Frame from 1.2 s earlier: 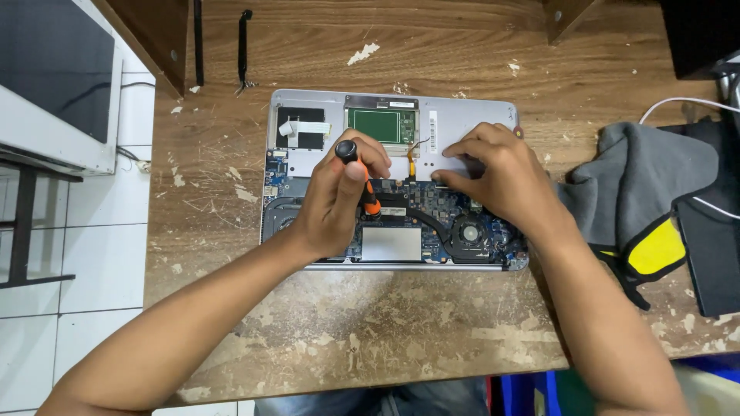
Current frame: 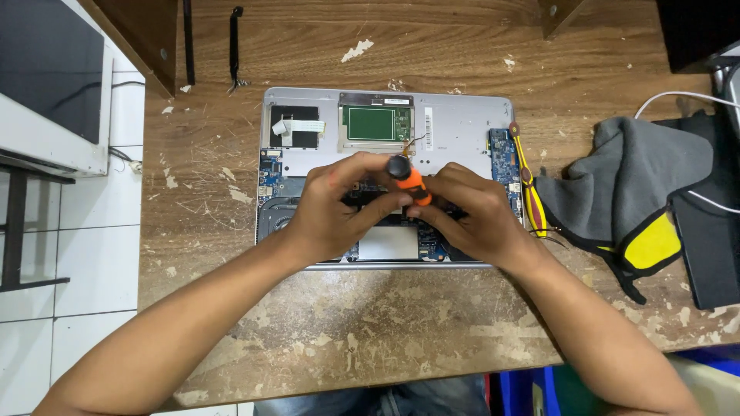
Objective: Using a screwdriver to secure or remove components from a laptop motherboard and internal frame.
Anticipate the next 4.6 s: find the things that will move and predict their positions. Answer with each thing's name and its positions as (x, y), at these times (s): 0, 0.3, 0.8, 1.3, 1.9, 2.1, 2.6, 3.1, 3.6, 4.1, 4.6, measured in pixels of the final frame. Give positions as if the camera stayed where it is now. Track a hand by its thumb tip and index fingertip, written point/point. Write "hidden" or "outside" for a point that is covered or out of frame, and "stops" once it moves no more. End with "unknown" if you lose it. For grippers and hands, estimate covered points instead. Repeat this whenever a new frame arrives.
orange and black screwdriver: (414, 187) (449, 175) (464, 165) (462, 168) (457, 170) (456, 173) (441, 186) (435, 191) (431, 193) (428, 194) (422, 199)
left hand: (412, 199)/(411, 168) (401, 197)/(407, 187) (355, 213)/(389, 199) (355, 217)/(395, 195) (354, 216)/(393, 203) (354, 219)/(393, 202) (352, 220)/(392, 203) (348, 217)/(391, 202) (348, 215)/(392, 200) (345, 219)/(391, 202) (350, 221)/(395, 198)
right hand: (412, 206)/(411, 188) (419, 197)/(411, 187) (428, 189)/(422, 176) (434, 190)/(423, 181) (431, 188)/(418, 183) (430, 189)/(417, 186) (414, 205)/(409, 201) (409, 209)/(412, 209) (410, 213)/(412, 208) (408, 213)/(406, 201) (413, 222)/(432, 166)

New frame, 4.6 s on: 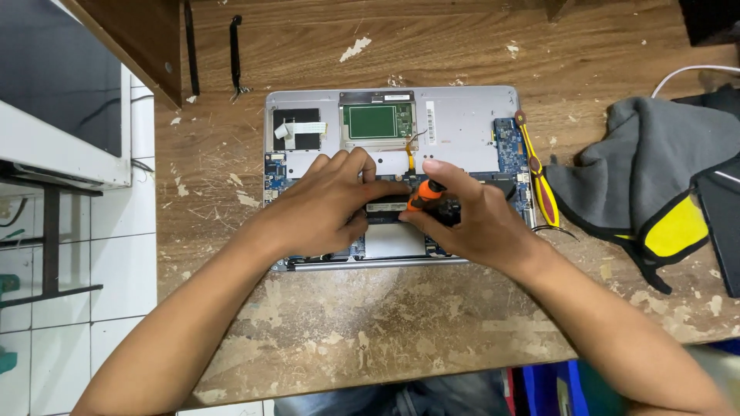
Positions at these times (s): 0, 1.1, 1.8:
right hand: (417, 218)/(431, 160) (419, 218)/(440, 170) (412, 224)/(409, 184)

